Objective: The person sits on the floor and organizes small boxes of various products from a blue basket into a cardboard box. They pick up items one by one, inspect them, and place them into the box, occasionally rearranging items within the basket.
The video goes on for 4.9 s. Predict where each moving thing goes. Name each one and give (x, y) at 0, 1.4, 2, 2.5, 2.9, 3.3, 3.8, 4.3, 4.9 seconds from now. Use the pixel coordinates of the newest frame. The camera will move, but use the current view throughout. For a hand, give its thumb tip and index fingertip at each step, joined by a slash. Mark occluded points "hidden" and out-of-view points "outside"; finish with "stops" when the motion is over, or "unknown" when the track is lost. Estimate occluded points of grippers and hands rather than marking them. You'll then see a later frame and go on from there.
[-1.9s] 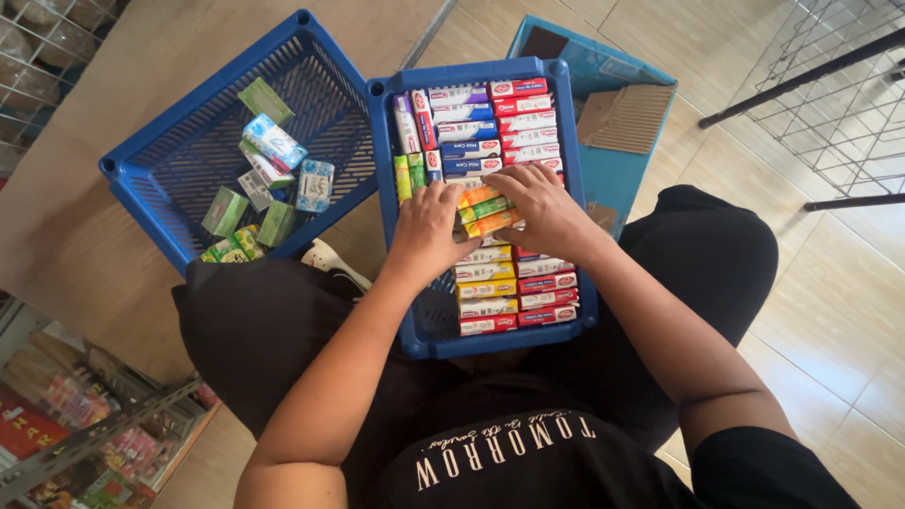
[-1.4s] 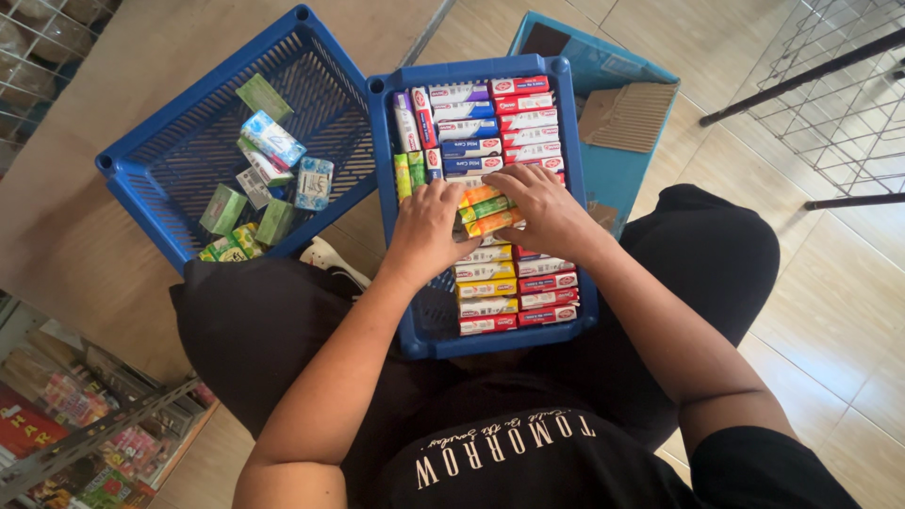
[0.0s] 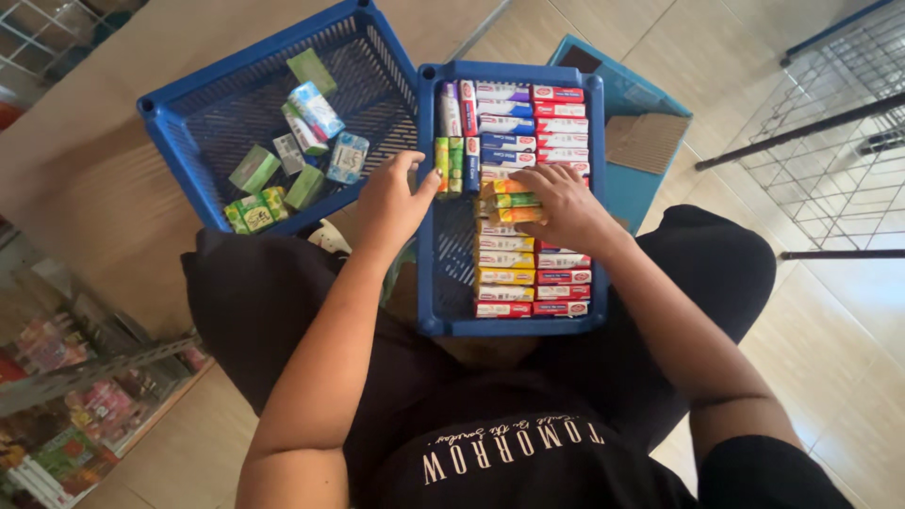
bunch of three orange and green soap bars: (515, 202) (462, 227) stops
left hand: (436, 174)/(420, 158) (428, 200)/(420, 199) (436, 250)/(412, 182) (450, 267)/(416, 172) (451, 259)/(407, 173) (445, 248)/(410, 171) (493, 217)/(451, 148) (488, 196)/(474, 152) (490, 196)/(477, 151)
right hand: (522, 229)/(513, 175) (473, 225)/(445, 229) (488, 228)/(466, 199) (458, 262)/(483, 188) (460, 254)/(487, 188) (460, 254)/(488, 186) (495, 212)/(521, 165) (501, 206)/(521, 164) (501, 206)/(521, 165)

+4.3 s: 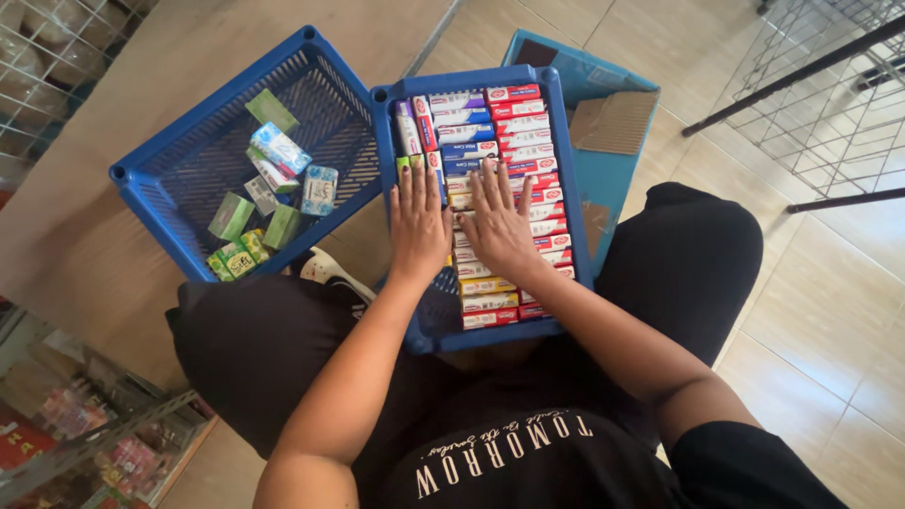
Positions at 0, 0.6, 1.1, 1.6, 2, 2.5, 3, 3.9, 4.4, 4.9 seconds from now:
left hand: (450, 209)/(429, 168) (452, 209)/(431, 167) (450, 209)/(432, 167) (445, 205)/(413, 163) (423, 204)/(380, 171) (427, 206)/(392, 166) stops
right hand: (464, 218)/(478, 173) (464, 218)/(478, 174) (463, 218)/(478, 174) (463, 220)/(479, 175) (441, 195)/(445, 153) (422, 182)/(433, 143) (417, 184)/(430, 143) (409, 185)/(421, 142) (407, 185)/(415, 144) (394, 183)/(403, 137)

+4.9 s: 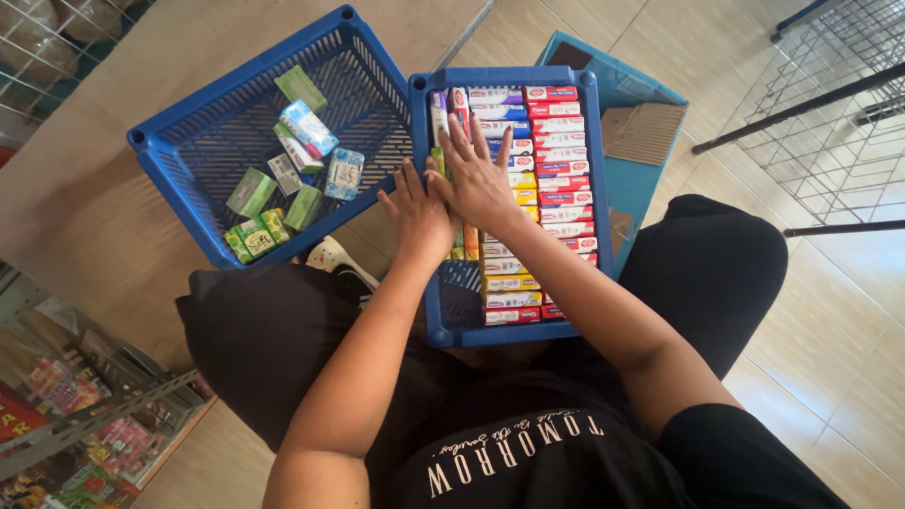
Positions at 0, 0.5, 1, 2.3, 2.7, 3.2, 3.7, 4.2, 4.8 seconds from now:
left hand: (457, 200)/(428, 160) (457, 206)/(429, 161) (462, 202)/(426, 159) (516, 208)/(500, 161) (512, 206)/(498, 161) (511, 206)/(496, 161) (512, 206)/(498, 161) (516, 209)/(502, 166) (503, 219)/(489, 172)
right hand: (432, 175)/(444, 128) (436, 181)/(448, 139) (523, 232)/(540, 178) (522, 220)/(538, 173) (521, 217)/(537, 172) (542, 202)/(564, 163) (539, 200)/(565, 159) (523, 211)/(552, 165) (517, 222)/(544, 172)

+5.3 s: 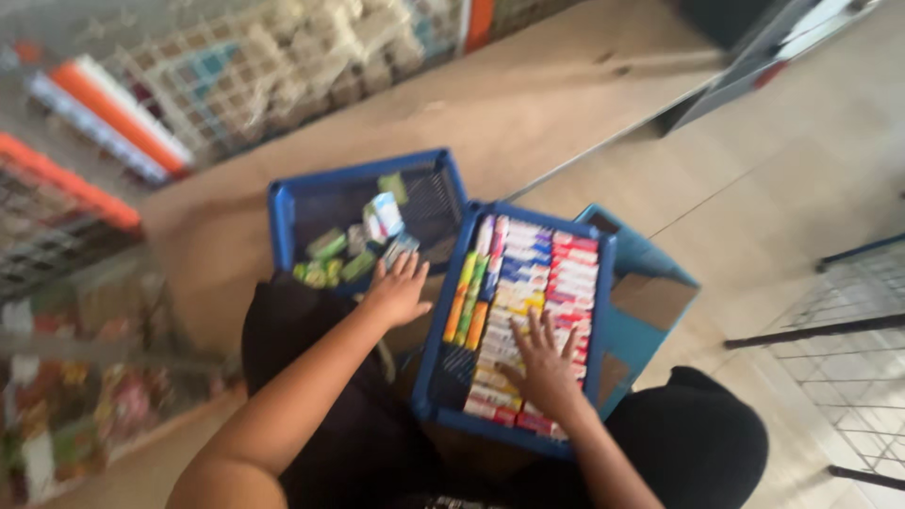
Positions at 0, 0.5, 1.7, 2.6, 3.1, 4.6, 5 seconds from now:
light blue Lux soap marked 2: (386, 215) (386, 215) (387, 203) (301, 183) (256, 184) (346, 181) (510, 253)
light blue Lux soap marked 1.5: (400, 249) (400, 249) (400, 249) (392, 254) (377, 239) (480, 236) (603, 282)
white and green Nuvo soap: (373, 225) (373, 225) (378, 226) (301, 214) (276, 206) (360, 206) (493, 265)
dark blue soap box with white label: (356, 240) (356, 240) (356, 240) (356, 240) (368, 247) (460, 234) (587, 272)
left hand: (427, 307)/(423, 262) (412, 311)/(395, 281) (395, 204)/(362, 200) (307, 185)/(295, 186) (253, 189)/(265, 184) (344, 183)/(347, 182) (511, 259)/(499, 248)
right hand: (499, 367)/(514, 319) (498, 364)/(512, 316) (481, 319)/(475, 296) (393, 264)/(407, 240) (374, 229)/(389, 234) (473, 261)/(483, 220) (581, 296)/(612, 254)

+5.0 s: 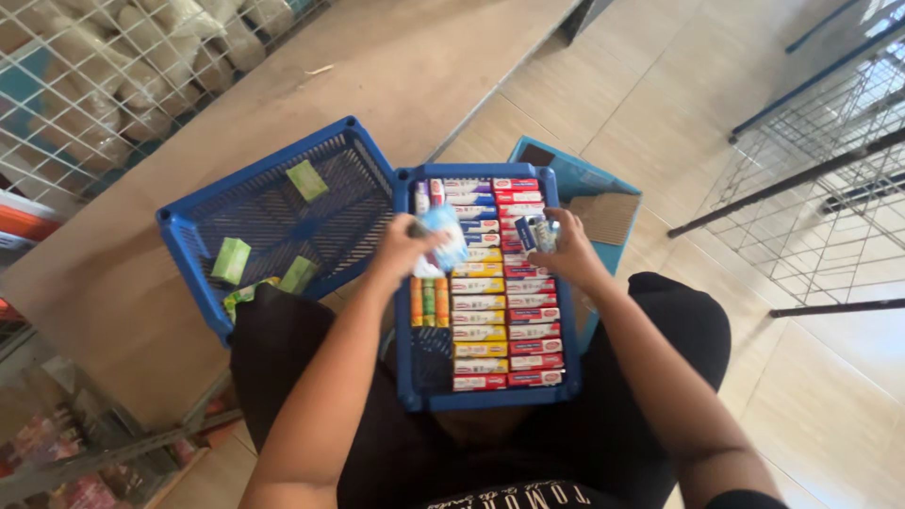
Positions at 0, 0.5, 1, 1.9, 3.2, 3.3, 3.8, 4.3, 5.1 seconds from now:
light blue Lux soap marked 2: (443, 236) (498, 255) stops
light blue Lux soap marked 1.5: (544, 235) (546, 232) (548, 257) (471, 291) (454, 339) (447, 342) (421, 344) (434, 349) (435, 359)
white and green Nuvo soap: (427, 259) (491, 274) (482, 267) (482, 267) (482, 267) (482, 267) (482, 267) (468, 272) (454, 352)
left hand: (446, 238)/(431, 229) (474, 258)/(456, 241) (445, 266)/(439, 253) (460, 290)/(453, 276) (451, 350)/(447, 327) (447, 355)/(438, 336) (426, 347)/(404, 323) (445, 357)/(425, 335) (437, 355)/(429, 330)
right hand: (528, 255)/(546, 202) (540, 253)/(550, 201) (548, 232)/(528, 233) (481, 304)/(474, 279) (472, 348)/(456, 324) (470, 344)/(456, 321) (503, 289)/(492, 273) (471, 310)/(457, 260) (463, 385)/(449, 339)

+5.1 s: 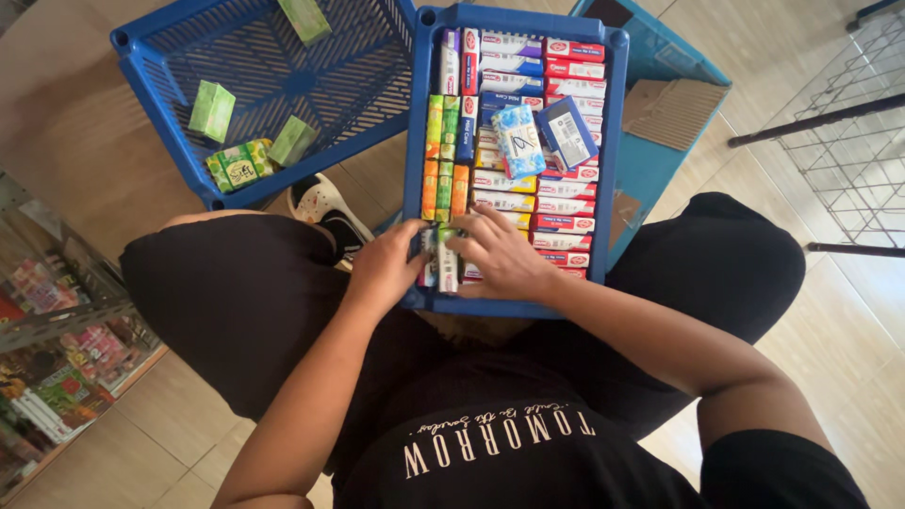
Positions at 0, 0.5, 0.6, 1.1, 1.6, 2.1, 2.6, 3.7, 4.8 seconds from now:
light blue Lux soap marked 2: (519, 141) (519, 141) (519, 141) (515, 143) (516, 144) (506, 155) (510, 164) (491, 222) (498, 220)
left hand: (430, 254)/(424, 224) (433, 254)/(424, 227) (431, 248)/(425, 226) (445, 257)/(428, 226) (445, 253)/(424, 232) (462, 264)/(429, 249) (462, 271)/(428, 239) (459, 274)/(438, 221) (463, 269)/(459, 245)
right hand: (453, 289)/(444, 239) (449, 293)/(448, 244) (451, 292)/(449, 242) (507, 168)/(531, 130) (513, 170)/(538, 132) (510, 178)/(525, 132) (528, 181)/(516, 155) (495, 243)/(481, 212) (494, 233)/(492, 205)

